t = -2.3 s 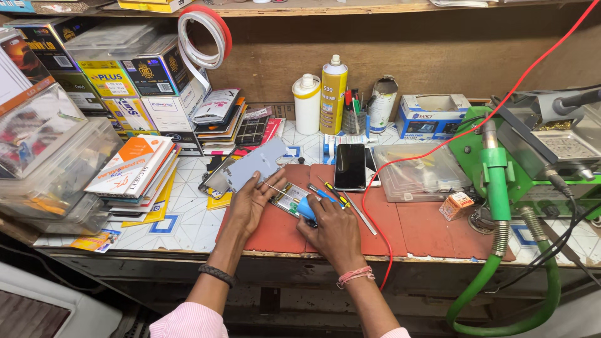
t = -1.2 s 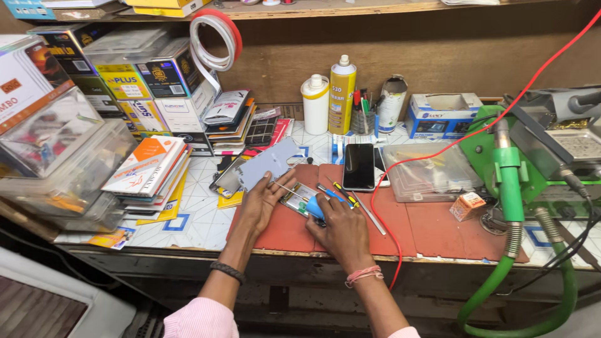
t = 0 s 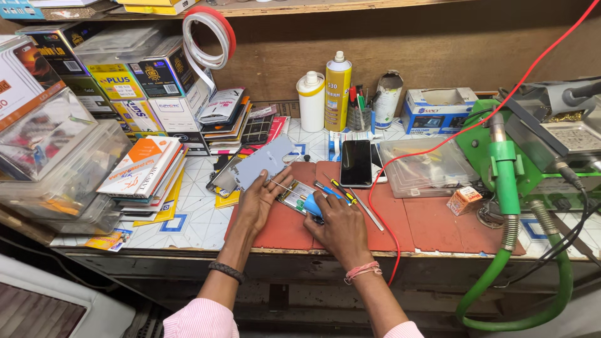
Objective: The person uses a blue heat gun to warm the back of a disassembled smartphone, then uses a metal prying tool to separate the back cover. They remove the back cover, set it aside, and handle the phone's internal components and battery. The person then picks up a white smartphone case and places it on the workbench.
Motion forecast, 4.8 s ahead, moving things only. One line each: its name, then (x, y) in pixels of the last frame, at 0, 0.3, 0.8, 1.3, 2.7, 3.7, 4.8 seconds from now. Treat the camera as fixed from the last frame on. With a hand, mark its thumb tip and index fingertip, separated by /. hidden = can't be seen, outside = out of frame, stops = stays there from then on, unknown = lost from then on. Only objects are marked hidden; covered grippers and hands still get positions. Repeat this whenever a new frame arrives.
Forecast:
blue rotary tool with metal tip: (316, 205) (315, 205) (315, 204) (330, 194) (317, 203) (338, 194) (336, 193)
gray-blue phone back cover: (264, 161) (264, 162) (260, 164) (261, 170) (282, 173) stops
left hand: (265, 171)/(273, 165) (266, 171)/(273, 166) (259, 169)/(273, 162) (260, 169)/(255, 169) (272, 175)/(275, 180) (273, 179)/(275, 182) (269, 181)/(270, 181)
right hand: (309, 215)/(318, 195) (309, 216)/(318, 196) (310, 215)/(319, 191) (322, 199)/(339, 185) (309, 211)/(322, 195) (323, 202)/(330, 178) (340, 205)/(329, 180)

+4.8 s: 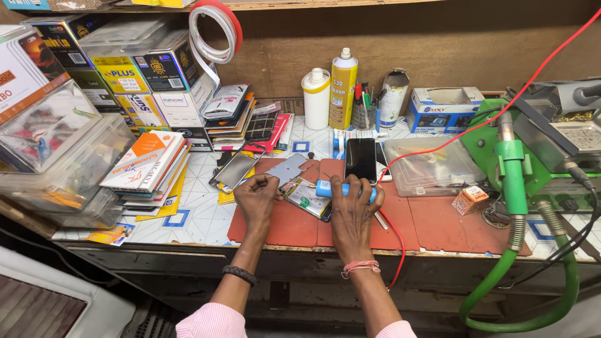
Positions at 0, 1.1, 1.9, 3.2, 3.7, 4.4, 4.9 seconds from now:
blue rotary tool with metal tip: (342, 191) (358, 191) (357, 186) (358, 184) (354, 183) (350, 171) (325, 156)
gray-blue phone back cover: (285, 171) (282, 173) (283, 171) (260, 163) (253, 160) (246, 158) (243, 158)
left hand: (274, 178)/(275, 178) (223, 177)/(198, 182) (286, 185)/(259, 168) (248, 174)/(242, 165) (244, 175)/(234, 164) (248, 172)/(237, 160) (246, 172)/(234, 157)
right hand: (345, 203)/(335, 178) (357, 196)/(357, 174) (350, 196)/(362, 174) (352, 205)/(370, 178) (354, 196)/(369, 180) (346, 182)/(360, 177) (328, 174)/(336, 153)

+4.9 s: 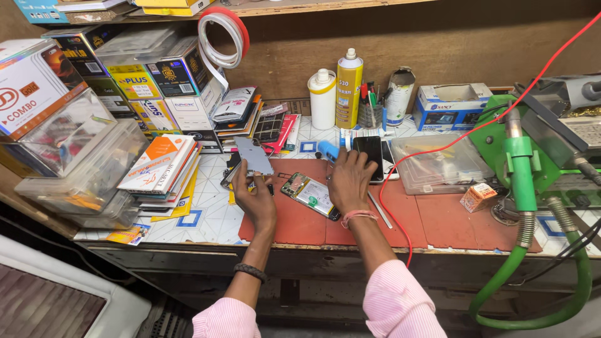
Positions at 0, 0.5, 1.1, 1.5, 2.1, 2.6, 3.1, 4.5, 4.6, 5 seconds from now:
gray-blue phone back cover: (254, 157) (251, 146) (316, 163) (348, 168) (363, 166) (384, 166) (373, 167) stops
phone midframe with shiny panel: (233, 173) (233, 173) (233, 173) (233, 173) (251, 164) (254, 169) (288, 157) (314, 162) stops
left hand: (256, 171)/(245, 156) (251, 168)/(248, 160) (312, 183)/(305, 176) (241, 186)/(239, 172) (271, 185)/(258, 166) (271, 187)/(254, 164) (288, 174)/(293, 157) (310, 187)/(306, 179) (311, 186)/(307, 178) (307, 176)/(311, 176)
right hand: (337, 172)/(345, 150) (338, 174)/(341, 152) (323, 187)/(333, 182) (363, 180)/(366, 176) (375, 178)/(382, 172) (376, 180)/(401, 166) (334, 175)/(351, 161) (311, 198)/(338, 157) (313, 195)/(338, 157) (323, 188)/(332, 160)

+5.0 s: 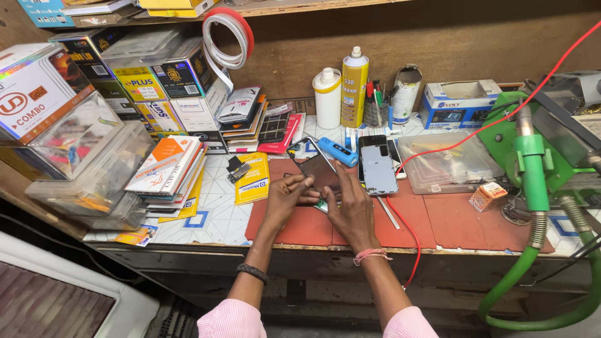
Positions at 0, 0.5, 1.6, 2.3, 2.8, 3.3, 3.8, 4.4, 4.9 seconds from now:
phone midframe with shiny panel: (316, 169) (319, 163) (336, 166) (332, 172) (347, 164) (348, 164) (350, 163) (339, 166) (339, 170)
left hand: (311, 177)/(315, 177) (289, 169)/(296, 170) (289, 181)/(285, 182) (255, 169)/(265, 163) (284, 190)/(285, 179) (289, 195)/(296, 180) (323, 177)/(320, 176) (289, 170)/(284, 163) (282, 196)/(298, 178)
right hand: (327, 189)/(336, 160) (332, 185)/(336, 174) (353, 181)/(361, 167) (329, 182)/(357, 167) (327, 177)/(368, 164) (329, 177)/(369, 166) (330, 175)/(369, 165) (323, 182)/(364, 158) (325, 182)/(359, 162)

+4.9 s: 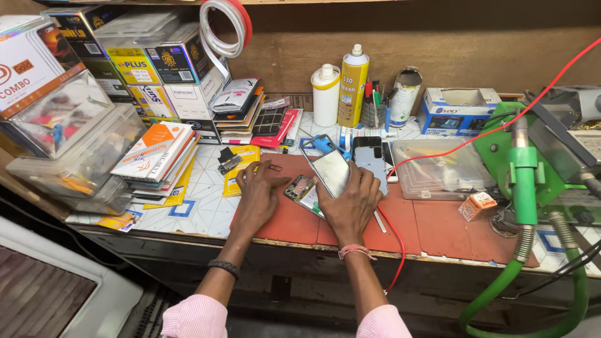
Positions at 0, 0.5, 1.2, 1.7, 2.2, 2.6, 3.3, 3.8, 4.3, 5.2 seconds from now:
opened phone body with battery: (309, 195) (309, 195) (309, 195) (309, 195) (309, 195) (309, 195) (309, 195) (309, 195) (309, 195) (294, 184)
phone midframe with shiny panel: (331, 170) (333, 170) (315, 177) (315, 174) (321, 172) (335, 172) (330, 163) (311, 176) (309, 179) (296, 179)
left hand: (272, 192)/(289, 175) (269, 187)/(280, 173) (269, 180)/(278, 170) (258, 179)/(260, 169) (264, 180)/(267, 174) (297, 211)/(297, 170) (299, 205)/(294, 168) (278, 182)/(281, 157) (280, 177)/(286, 161) (284, 177)/(280, 167)
right hand: (316, 181)/(351, 163) (322, 186)/(355, 164) (309, 199)/(333, 168) (308, 197)/(333, 168) (307, 187)/(338, 168) (320, 179)/(345, 163) (320, 185)/(343, 155) (303, 198)/(327, 172) (300, 199)/(325, 166) (293, 201)/(321, 160)

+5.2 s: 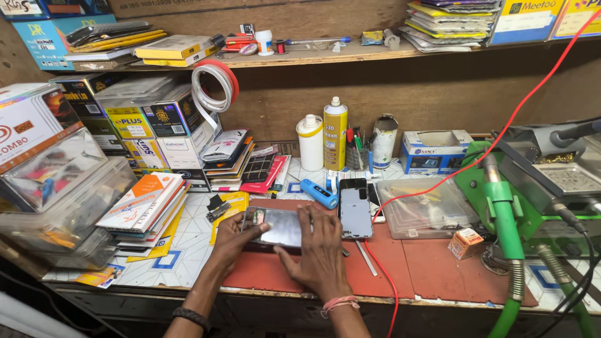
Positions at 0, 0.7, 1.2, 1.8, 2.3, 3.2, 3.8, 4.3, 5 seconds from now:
gray-blue phone back cover: (355, 211) (355, 211) (355, 211) (355, 211) (351, 203) (284, 213) (212, 207) (217, 212) (217, 212)
opened phone body with battery: (276, 231) (223, 205) (220, 210) (222, 213) stops
phone midframe with shiny panel: (276, 226) (223, 201) (220, 208) (222, 211) (229, 209) stops
black smartphone: (353, 184) (353, 184) (353, 184) (353, 184) (353, 184) (353, 184) (353, 184) (351, 203) (351, 206)
left hand: (269, 224)/(265, 215) (212, 201)/(203, 200) (211, 208)/(198, 217) (206, 211)/(183, 203) (231, 217)/(224, 203) (262, 220)/(264, 212) (210, 209)/(196, 198) (249, 222)/(245, 208) (266, 240)/(280, 230)
right hand: (276, 249)/(303, 206) (305, 225)/(319, 202) (304, 232)/(309, 228) (332, 229)/(363, 217) (334, 224)/(366, 206) (315, 226)/(319, 206) (341, 227)/(368, 216) (337, 222)/(363, 222) (352, 222)/(366, 224)

